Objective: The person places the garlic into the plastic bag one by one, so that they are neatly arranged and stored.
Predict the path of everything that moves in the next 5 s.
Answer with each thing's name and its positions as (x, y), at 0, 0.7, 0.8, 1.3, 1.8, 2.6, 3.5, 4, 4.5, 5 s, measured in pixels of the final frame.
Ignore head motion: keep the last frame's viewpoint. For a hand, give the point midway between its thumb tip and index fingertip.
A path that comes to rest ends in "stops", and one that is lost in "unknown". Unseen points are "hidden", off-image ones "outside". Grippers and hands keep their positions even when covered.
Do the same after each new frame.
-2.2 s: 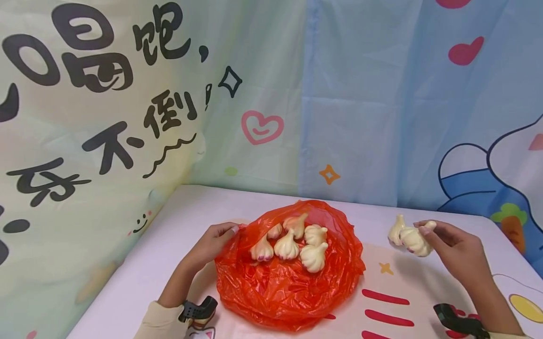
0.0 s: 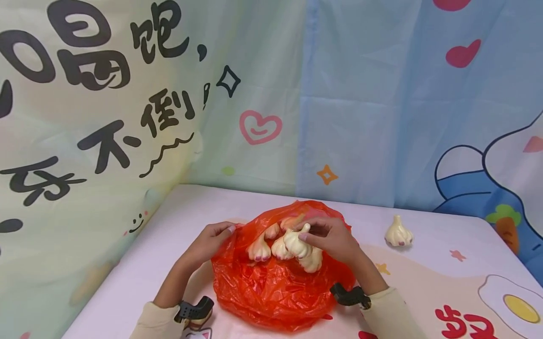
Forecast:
white garlic bulb: (298, 243) (272, 272) (271, 273) (270, 272) (279, 276) stops
right hand: (305, 230) (275, 257) (274, 260) (272, 259) (273, 259) (290, 245) (347, 238) (385, 219) (411, 216) (410, 214)

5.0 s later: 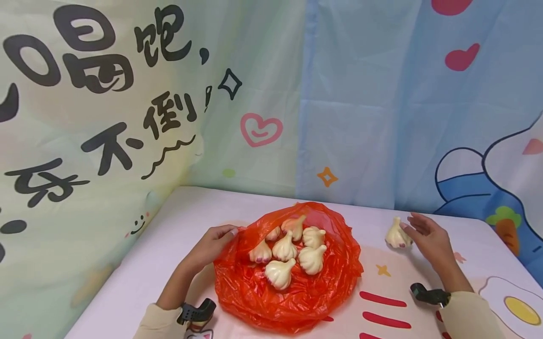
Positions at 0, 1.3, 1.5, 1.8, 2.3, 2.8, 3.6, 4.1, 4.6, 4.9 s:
white garlic bulb: (398, 235) (393, 234) (394, 233) (391, 231) (387, 227) (378, 225) (352, 231) (334, 242) (314, 261) (305, 270)
right hand: (410, 216) (402, 221) (401, 219) (398, 218) (393, 215) (382, 211) (356, 216) (341, 228) (320, 247) (308, 255)

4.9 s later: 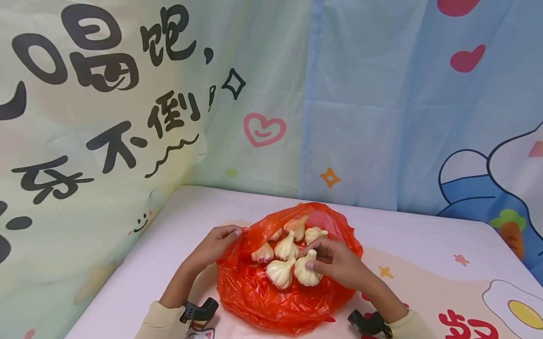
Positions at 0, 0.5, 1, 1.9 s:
white garlic bulb: (308, 269) (297, 273) (290, 280) (291, 284)
right hand: (311, 255) (299, 259) (290, 266) (292, 267)

